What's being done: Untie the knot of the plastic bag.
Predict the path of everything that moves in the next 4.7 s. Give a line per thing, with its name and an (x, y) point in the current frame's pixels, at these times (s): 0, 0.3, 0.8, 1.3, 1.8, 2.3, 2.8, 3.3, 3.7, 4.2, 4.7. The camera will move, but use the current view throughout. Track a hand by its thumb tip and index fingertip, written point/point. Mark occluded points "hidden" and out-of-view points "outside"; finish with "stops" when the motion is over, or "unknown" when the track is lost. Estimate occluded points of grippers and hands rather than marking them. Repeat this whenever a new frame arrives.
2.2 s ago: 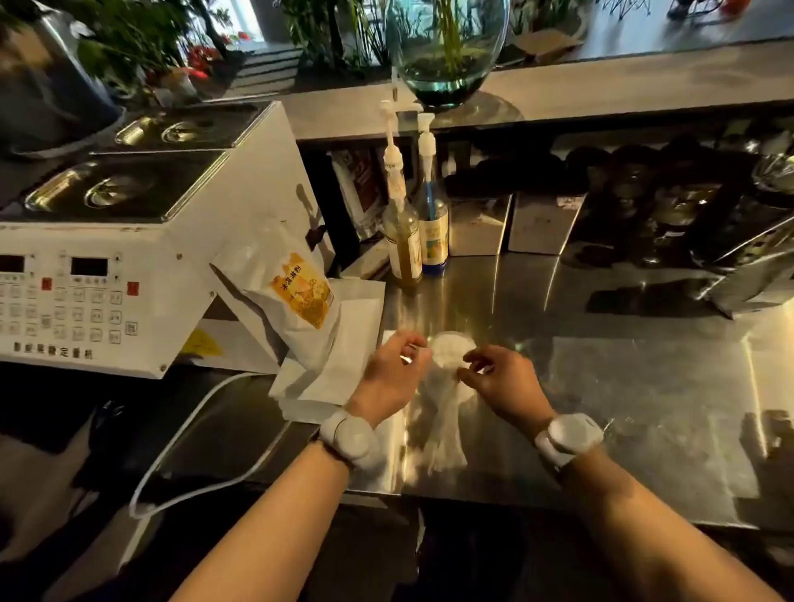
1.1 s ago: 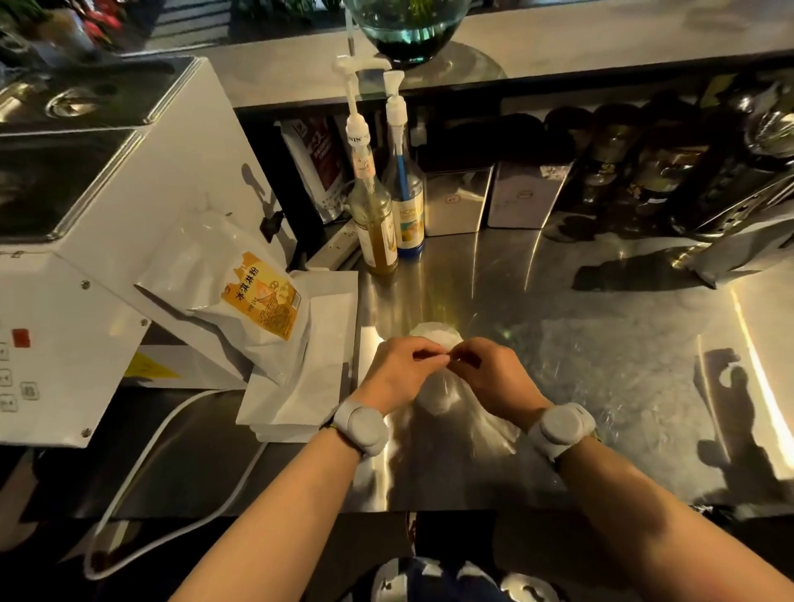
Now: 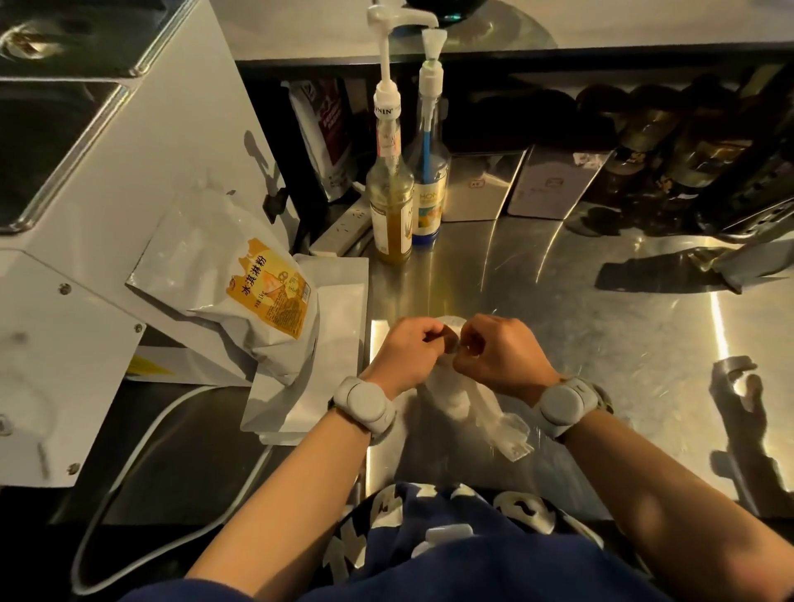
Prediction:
clear plastic bag: (471, 397) (476, 401) (471, 385) (483, 377) (484, 388) (483, 380) (480, 374) (479, 371) (481, 371) (477, 371) (464, 366)
left hand: (442, 337)/(452, 337) (452, 341)/(456, 343) (460, 338)/(463, 343) (467, 335)/(474, 338) (468, 342)/(472, 349) (460, 336)/(471, 342) (458, 338)/(468, 340) (458, 330)/(462, 339) (465, 335)/(467, 340) (476, 334)/(478, 336) (455, 339)/(460, 341)
right hand: (455, 355)/(466, 347) (451, 356)/(465, 348) (460, 351)/(470, 341) (470, 344)/(475, 335) (468, 353)/(480, 345) (468, 346)/(475, 337) (471, 344)/(473, 334) (471, 346)/(472, 334) (471, 346)/(475, 336) (471, 345)/(478, 337) (468, 342)/(467, 334)

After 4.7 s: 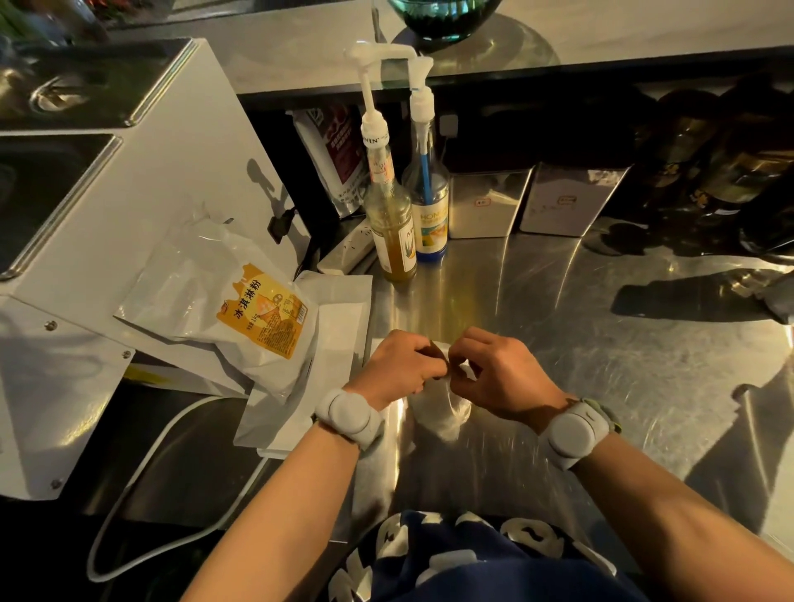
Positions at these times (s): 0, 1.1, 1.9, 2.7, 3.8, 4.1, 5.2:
left hand: (442, 368)/(445, 371) (441, 365)/(446, 372) (449, 370)/(460, 363) (441, 368)/(445, 371) (438, 367)/(454, 366) (438, 357)/(444, 359) (441, 352)/(441, 360)
right hand: (451, 373)/(451, 365) (455, 373)/(455, 366) (459, 366)/(462, 375) (462, 363)/(465, 367) (457, 371)/(456, 365) (460, 367)/(463, 363) (471, 367)/(480, 362)

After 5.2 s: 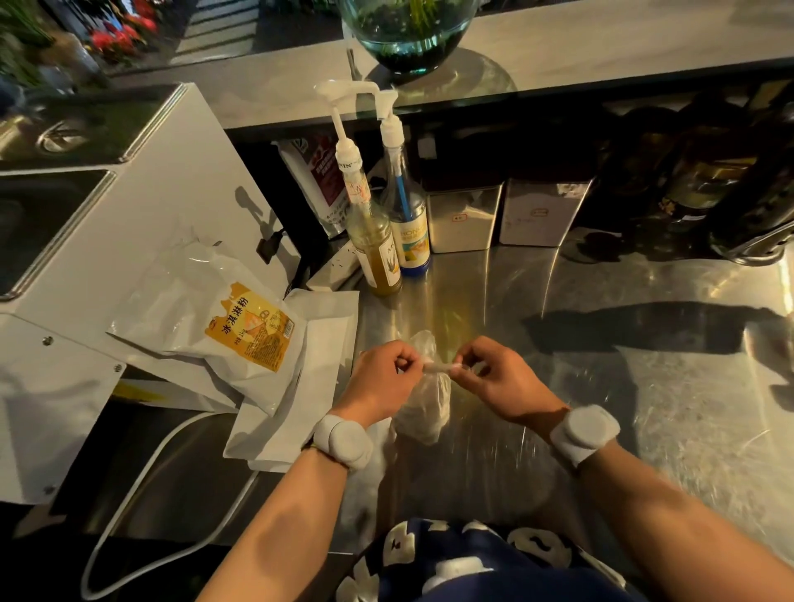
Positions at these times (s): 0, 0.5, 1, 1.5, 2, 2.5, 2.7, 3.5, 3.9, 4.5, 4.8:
clear plastic bag: (426, 391) (430, 398) (432, 386) (427, 364) (427, 392) (436, 373) (419, 393) (411, 395) (417, 409) (401, 408) (403, 363)
left hand: (421, 360)/(420, 367) (419, 360)/(422, 368) (411, 364)/(413, 371) (413, 367)/(416, 368) (413, 352)/(417, 354) (421, 356)/(416, 372) (412, 344)/(414, 360) (387, 324)/(376, 336) (412, 367)/(426, 350) (413, 334)/(396, 380) (387, 351)/(404, 337)
right hand: (446, 372)/(455, 367) (449, 365)/(460, 370) (471, 343)/(469, 350) (484, 303)/(473, 322) (437, 370)/(431, 361) (434, 364)/(425, 365) (424, 375)/(425, 378) (417, 374)/(427, 381) (415, 380)/(423, 386) stops

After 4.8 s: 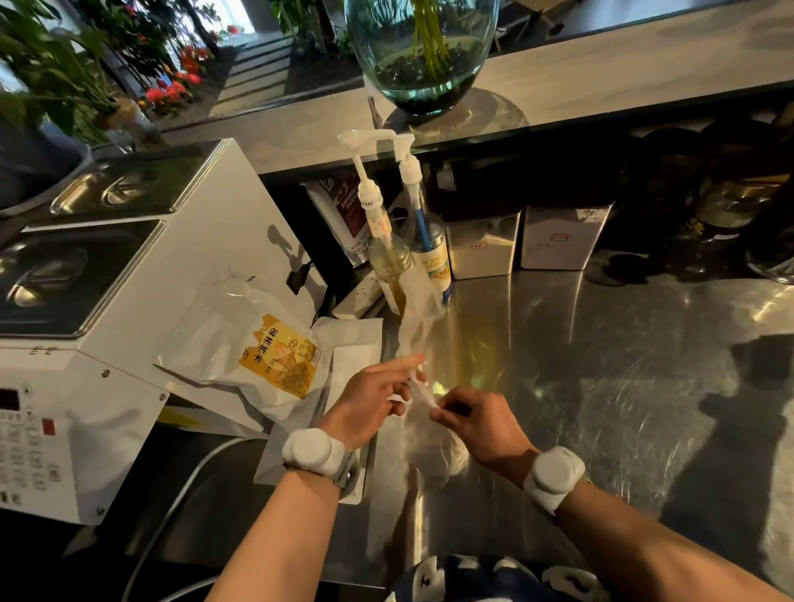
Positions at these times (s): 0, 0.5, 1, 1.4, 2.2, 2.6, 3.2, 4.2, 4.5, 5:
clear plastic bag: (426, 391) (423, 409) (432, 424) (426, 425) (425, 426) (419, 431) (422, 433) (426, 410) (428, 413) (415, 406)
left hand: (410, 378)/(426, 364) (385, 346)/(382, 356) (431, 394)/(429, 408) (430, 393)/(422, 409) (422, 405)/(410, 419) (411, 396)/(414, 407) (417, 406)/(416, 412) (392, 375)/(418, 389) (406, 368)/(413, 374) (399, 378)/(396, 372)
right hand: (432, 411)/(440, 411) (436, 397)/(439, 403) (434, 409)/(437, 394) (434, 416)/(444, 422) (429, 402)/(435, 411) (418, 425)/(434, 418) (440, 407)/(446, 411) (439, 386)/(428, 390) (409, 386)/(418, 387) (412, 367)/(416, 386)

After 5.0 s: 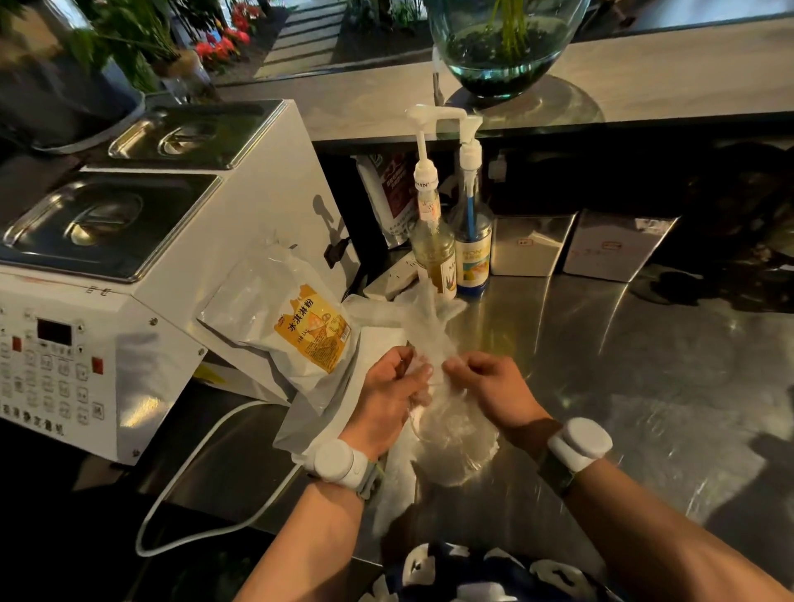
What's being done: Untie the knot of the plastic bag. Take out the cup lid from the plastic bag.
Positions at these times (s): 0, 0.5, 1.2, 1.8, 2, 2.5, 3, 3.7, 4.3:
clear plastic bag: (444, 397) (439, 392) (455, 408) (449, 396) (440, 389) (443, 360) (440, 325) (463, 306) (535, 327)
stack of white cup lids: (453, 447) (443, 441) (458, 429) (450, 416) (445, 407) (466, 361) (463, 319) (461, 364) (461, 364)
left hand: (432, 367)/(429, 361) (411, 345)/(418, 349) (409, 370)/(400, 364) (484, 447)/(438, 404) (485, 434)/(449, 403) (457, 359)/(459, 351) (454, 332)/(464, 308) (414, 344)/(402, 340) (413, 342)/(402, 336)
right hand: (446, 358)/(448, 377) (464, 343)/(473, 371) (472, 453)/(470, 395) (455, 455)/(454, 385) (456, 450)/(454, 378) (460, 377)/(471, 323) (476, 326)/(484, 305) (513, 283)/(513, 285) (546, 284)/(571, 316)

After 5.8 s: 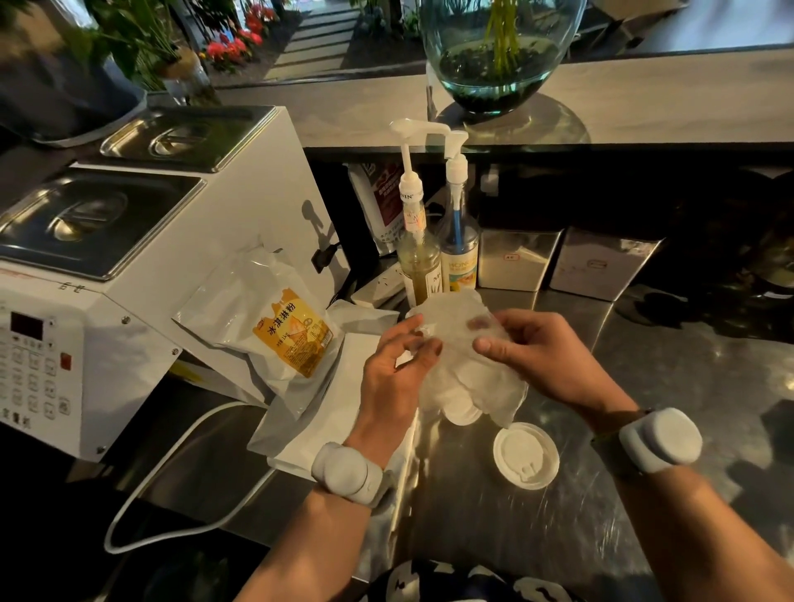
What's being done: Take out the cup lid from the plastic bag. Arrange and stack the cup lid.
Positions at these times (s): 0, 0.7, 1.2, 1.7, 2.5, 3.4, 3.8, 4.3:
clear plastic bag: (465, 354) (424, 377) (502, 385) (562, 337) (568, 348) stops
white cup lid: (462, 405) (462, 405) (462, 405) (462, 405) (462, 405) (471, 405) (471, 405) (465, 430)
left hand: (441, 337)/(442, 330) (370, 334)/(393, 343) (407, 338)/(420, 348) (445, 309)/(454, 316) (457, 361)/(463, 361) (469, 411)/(462, 424) (469, 419)/(462, 432) (452, 443)/(444, 445)
right hand: (479, 345)/(467, 323) (424, 408)/(427, 371) (517, 369)/(522, 365) (647, 299)/(615, 308) (571, 385)/(564, 397) (529, 462)/(547, 460) (534, 450)/(549, 465) (537, 453)/(550, 465)

